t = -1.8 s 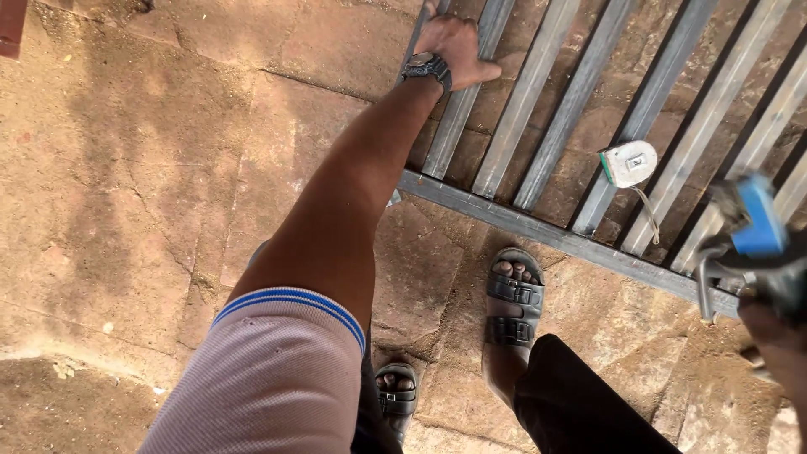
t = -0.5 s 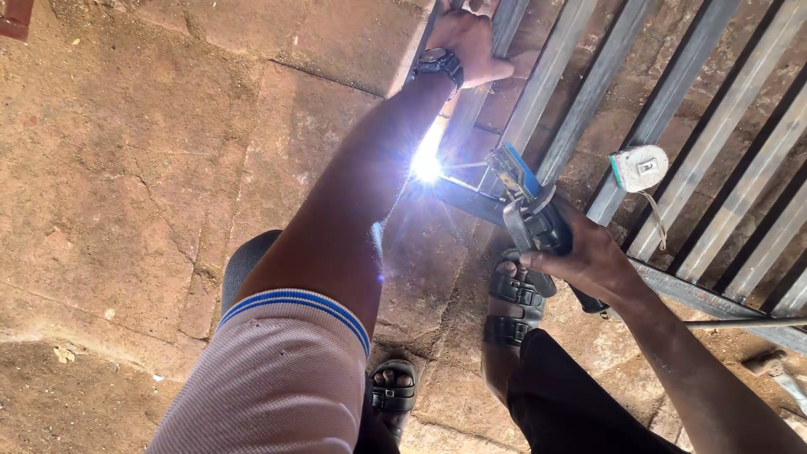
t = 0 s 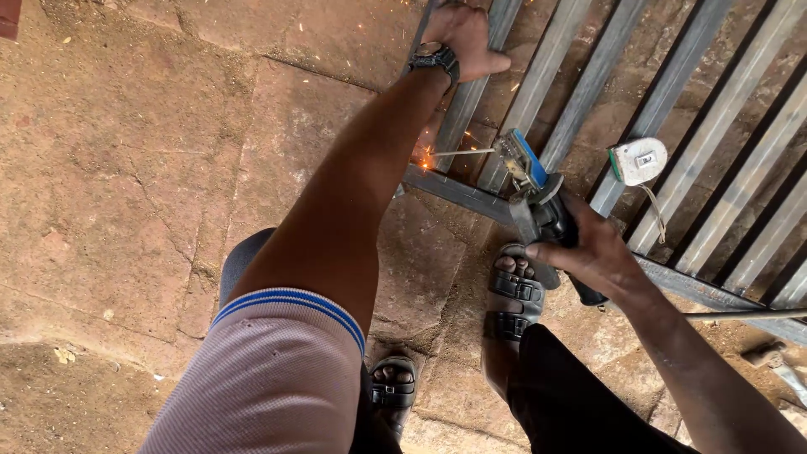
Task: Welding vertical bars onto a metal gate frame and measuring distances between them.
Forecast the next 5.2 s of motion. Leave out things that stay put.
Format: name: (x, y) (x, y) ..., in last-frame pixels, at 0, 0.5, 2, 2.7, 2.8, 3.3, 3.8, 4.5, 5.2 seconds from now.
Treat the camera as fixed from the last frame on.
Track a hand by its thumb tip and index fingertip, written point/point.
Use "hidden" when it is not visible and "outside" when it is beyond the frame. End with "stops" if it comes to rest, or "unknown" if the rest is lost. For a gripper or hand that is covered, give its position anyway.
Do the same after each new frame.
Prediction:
black and blue welding electrode holder: (546, 212) (541, 216) (552, 207) (566, 214) (564, 214) (566, 214) (575, 205) (564, 211) (649, 235)
left hand: (499, 62)/(471, 36) (502, 62)/(468, 39) (501, 59)/(471, 43) (499, 61)/(470, 28) (500, 61)/(471, 27) (501, 63)/(471, 35) (498, 57)/(476, 13) (497, 57)/(467, 28) (500, 60)/(480, 19)
right hand: (528, 259)/(547, 202) (524, 256)/(539, 198) (528, 251)/(537, 194) (549, 252)/(566, 199) (550, 252)/(566, 197) (547, 250)/(556, 201) (556, 243)/(560, 198) (542, 248)/(549, 199) (610, 283)/(618, 239)

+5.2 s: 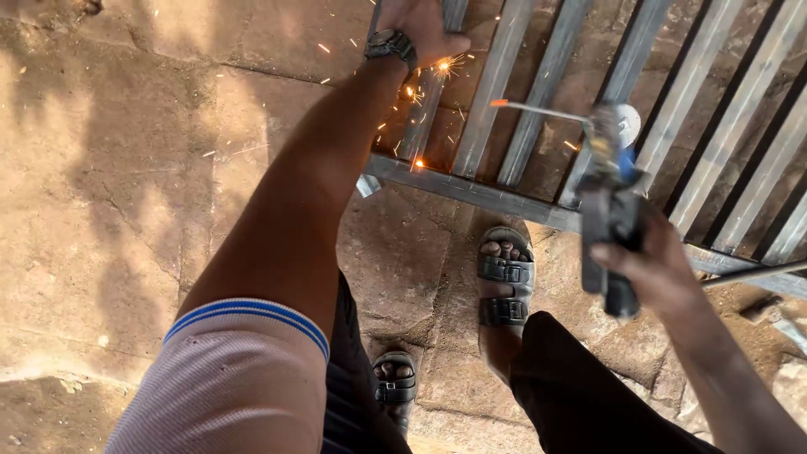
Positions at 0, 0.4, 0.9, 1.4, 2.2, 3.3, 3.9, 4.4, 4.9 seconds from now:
black and blue welding electrode holder: (613, 202) (674, 391) (680, 370) (801, 417) stops
white tape measure: (625, 125) (625, 125) (625, 125) (625, 125) (610, 158) (762, 211) (762, 211) (735, 196) (711, 187)
left hand: (461, 43)/(435, 3) (461, 31)/outside (546, 117)/(532, 54) (576, 106)/(542, 40) (567, 100)/(540, 36) (576, 90)/(552, 34) stops
right hand: (593, 253)/(598, 208) (638, 400)/(651, 398) (635, 356)/(680, 381) (619, 169)/(671, 112) (604, 182)/(556, 150) (689, 215)/(693, 201) (687, 217)/(692, 204) (661, 200)/(663, 189) (642, 200)/(642, 184)

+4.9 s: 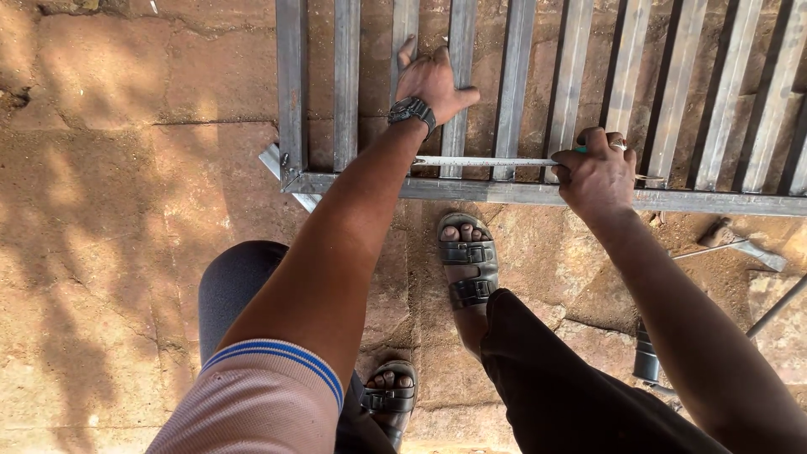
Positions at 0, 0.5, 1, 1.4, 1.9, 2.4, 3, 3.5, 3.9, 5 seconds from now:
black and blue welding electrode holder: (646, 351) (646, 351) (646, 351) (646, 351) (646, 351) (650, 292) (615, 210) (526, 198) (521, 197) (507, 177)
white tape measure: (599, 151) (575, 215) (537, 275) stops
left hand: (473, 95)/(440, 52) (472, 93)/(441, 57) (473, 95)/(440, 63) (470, 98)/(436, 60) (479, 86)/(444, 49) (474, 83)/(440, 53) (467, 109)/(433, 72) stops
right hand: (560, 176)/(556, 162) (555, 229)/(550, 224) (494, 215)/(495, 200) (446, 175)/(461, 152) (572, 243)/(590, 229) (605, 307)/(635, 305) (634, 214)/(613, 192) (551, 230)/(551, 195) (545, 236)/(546, 199) (548, 223)/(533, 186)

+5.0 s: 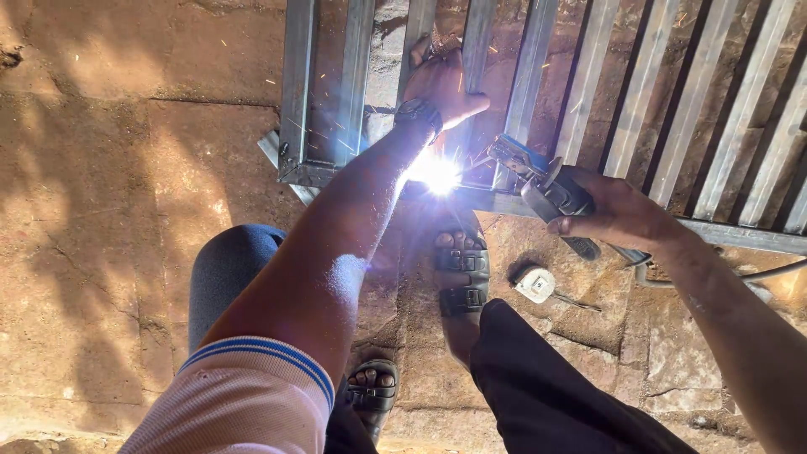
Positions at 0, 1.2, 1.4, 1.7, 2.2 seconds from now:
black and blue welding electrode holder: (555, 190) (577, 193) (578, 193) (577, 193) (589, 184)
right hand: (555, 229)/(543, 188) (572, 231)/(572, 194) (572, 230)/(564, 190) (573, 226)/(566, 194) (580, 219)/(576, 193)

